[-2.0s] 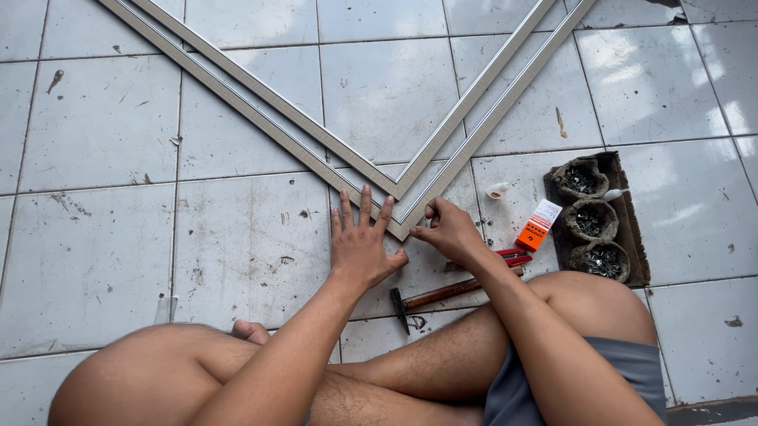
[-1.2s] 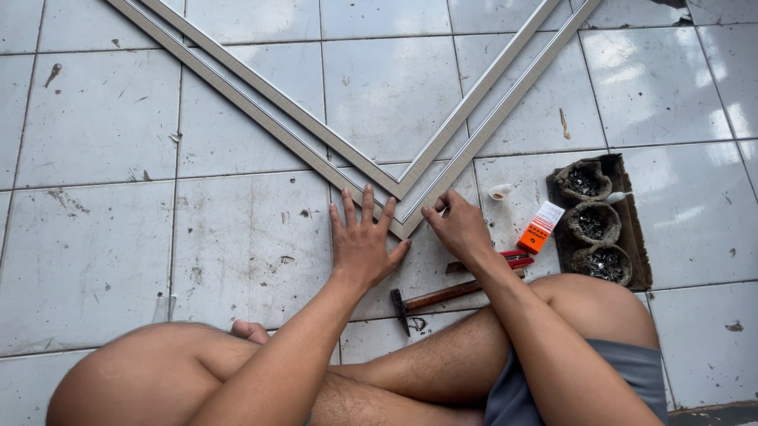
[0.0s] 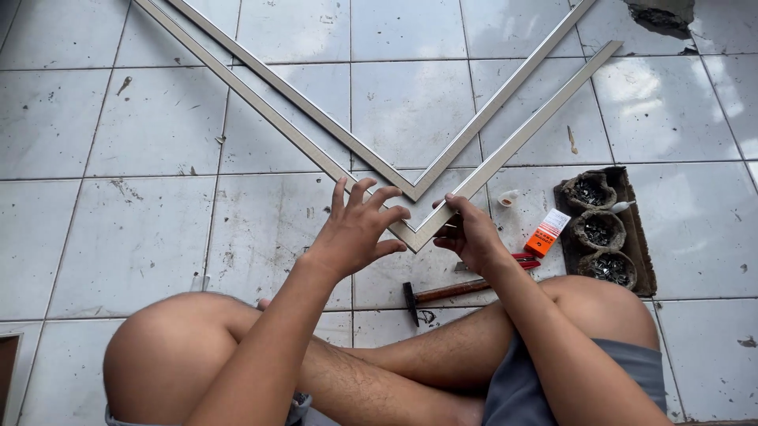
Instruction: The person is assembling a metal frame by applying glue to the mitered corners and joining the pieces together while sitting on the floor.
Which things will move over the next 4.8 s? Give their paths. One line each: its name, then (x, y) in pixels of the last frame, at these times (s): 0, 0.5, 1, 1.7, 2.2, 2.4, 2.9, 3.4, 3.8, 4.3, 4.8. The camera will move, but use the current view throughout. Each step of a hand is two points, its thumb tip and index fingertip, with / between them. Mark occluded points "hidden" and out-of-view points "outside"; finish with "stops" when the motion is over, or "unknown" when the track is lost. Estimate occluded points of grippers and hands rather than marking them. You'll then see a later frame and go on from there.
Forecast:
V-shaped metal frame piece: (416, 243) (393, 260) (386, 261) (395, 252) (384, 241) (379, 235) (382, 229) (382, 232) (381, 237) (382, 242) (380, 247)
small white glue bottle: (507, 199) (507, 199) (507, 199) (507, 199) (507, 199) (507, 199) (507, 199) (507, 199) (506, 198) (473, 187) (430, 232)
left hand: (406, 247)/(401, 219) (329, 201)/(319, 204) (340, 204)/(327, 185) (369, 186)/(364, 160) (357, 175)/(342, 145) (368, 183)/(331, 139) (369, 180)/(343, 126) (367, 183)/(343, 125) (371, 187)/(350, 128) (375, 190)/(354, 129) (374, 194)/(356, 128)
right hand: (449, 198)/(435, 206) (428, 229)/(426, 232) (423, 227)/(421, 236) (438, 235)/(436, 237) (423, 237)/(423, 221) (411, 242)/(410, 221) (399, 253)/(393, 233) (401, 252)/(391, 232) (505, 206)/(535, 192) (456, 188)/(452, 180) (420, 249)/(418, 244)

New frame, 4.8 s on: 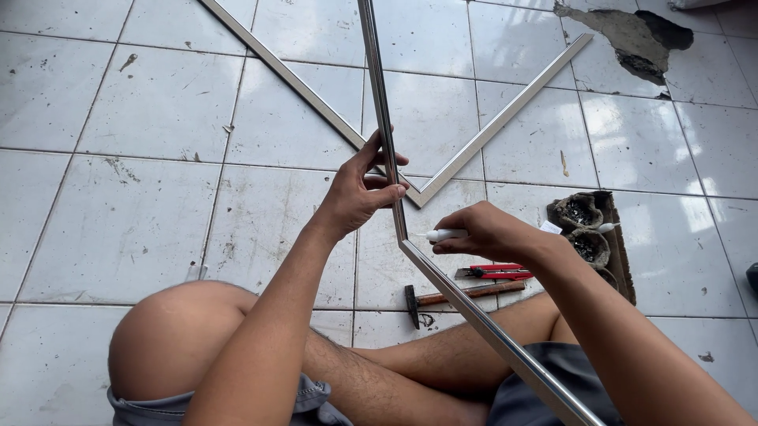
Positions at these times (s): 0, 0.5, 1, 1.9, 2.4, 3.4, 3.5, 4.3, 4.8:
small white glue bottle: (445, 234) (443, 232) (441, 231) (438, 228) (439, 228) (472, 218) (477, 223) (473, 231) (471, 236)
right hand: (439, 249)/(435, 244) (433, 249)/(429, 240) (430, 248)/(426, 238) (430, 244)/(424, 233) (430, 245)/(423, 235) (462, 221)/(462, 213) (466, 229)/(469, 215) (465, 232)/(468, 222) (479, 275)/(465, 262)

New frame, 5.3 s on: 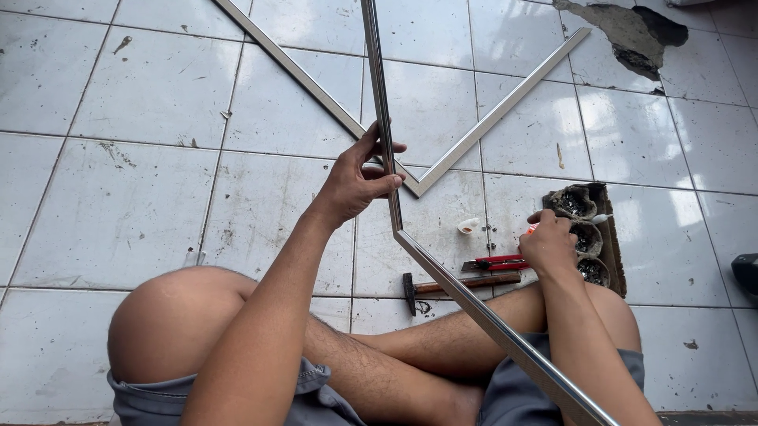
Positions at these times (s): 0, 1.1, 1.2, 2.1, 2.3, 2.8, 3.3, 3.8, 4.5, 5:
orange and white glue box: (531, 232) (505, 205) (499, 207) (504, 213) (509, 214) (513, 217) (515, 216) (494, 218) (520, 219) (521, 219)
red-handled pliers: (497, 263) (497, 263) (497, 263) (497, 263) (497, 263) (484, 252) (487, 254) (495, 251) stops
right hand: (530, 240)/(536, 225) (503, 220)/(510, 208) (494, 224)/(496, 212) (498, 226)/(497, 226) (503, 228)/(501, 226) (498, 231)/(503, 233) (510, 231)/(514, 233) (509, 233)/(504, 228) (531, 232)/(531, 229) (528, 231)/(530, 226)

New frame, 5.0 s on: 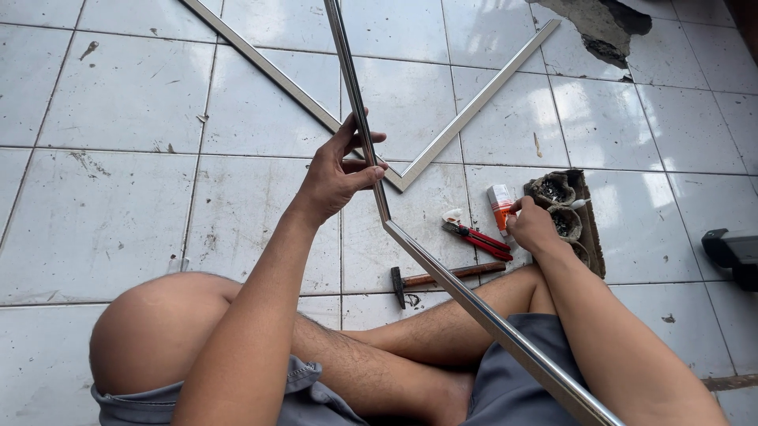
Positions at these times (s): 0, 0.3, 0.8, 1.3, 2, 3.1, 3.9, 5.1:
V-shaped metal frame piece: (387, 224) (387, 225) (387, 223) (387, 225) (391, 229) (396, 231) (404, 232) (439, 228)
orange and white glue box: (502, 207) (508, 211) (515, 205) stops
left hand: (384, 173)/(366, 111) (383, 174)/(365, 111) (383, 172)/(364, 110) (382, 173)/(362, 110) (386, 179)/(370, 121) (390, 184)/(373, 126) (397, 181)/(378, 126) (477, 240)/(490, 210)
right hand: (510, 219)/(512, 213) (516, 217)/(517, 217) (540, 210)/(531, 209) (525, 168)/(512, 183) (422, 236)/(417, 236) (399, 220)/(405, 220) (405, 214)/(382, 239) (443, 179)/(424, 170)

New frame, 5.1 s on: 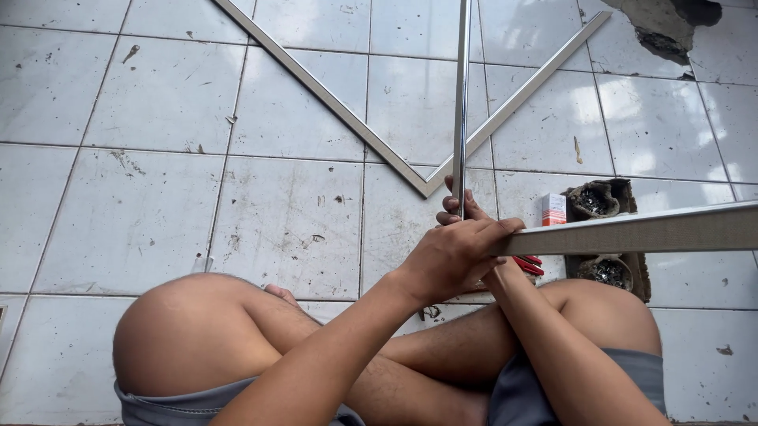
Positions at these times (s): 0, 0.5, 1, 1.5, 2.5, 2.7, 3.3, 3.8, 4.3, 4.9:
V-shaped metal frame piece: (459, 243) (460, 235) (438, 232) (428, 232) (418, 234) stops
small white glue bottle: hidden hidden hidden hidden (480, 218) (447, 240) (439, 245) stops
left hand: (500, 260)/(516, 229) (453, 206)/(454, 159) (419, 193)/(413, 156) (407, 195)/(393, 178) (396, 199)/(383, 185) stops
right hand: (467, 189)/(447, 179) (480, 187)/(475, 173) (465, 195)/(465, 179) (451, 202)/(439, 205) (465, 214)/(463, 210) (436, 248)/(438, 243) (430, 254)/(431, 248) (430, 249)/(430, 247) (430, 247)/(432, 248) (431, 252)/(433, 253)

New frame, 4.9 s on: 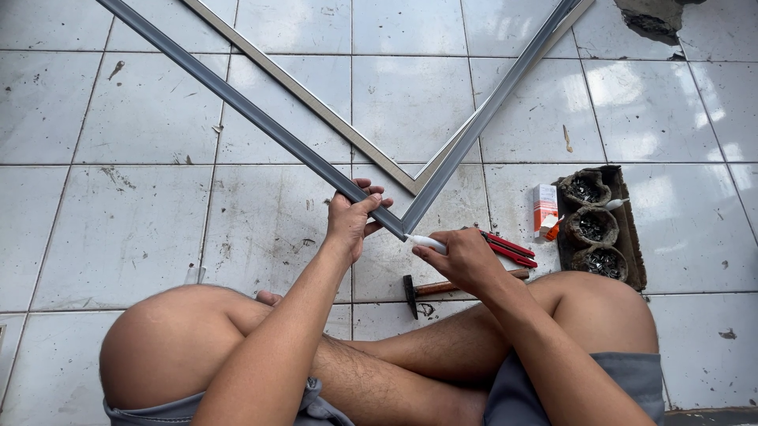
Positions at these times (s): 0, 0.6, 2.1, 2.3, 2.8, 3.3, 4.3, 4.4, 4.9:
small white glue bottle: (429, 243) (429, 243) (429, 241) (429, 238) (431, 246) (429, 238) (493, 213) stops
right hand: (419, 250)/(422, 250) (420, 249)/(423, 250) (418, 247)/(423, 249) (418, 244)/(422, 247) (420, 251)/(425, 252) (416, 244)/(422, 244) (503, 212)/(521, 184) (486, 201)/(492, 192) (440, 206)/(437, 242)

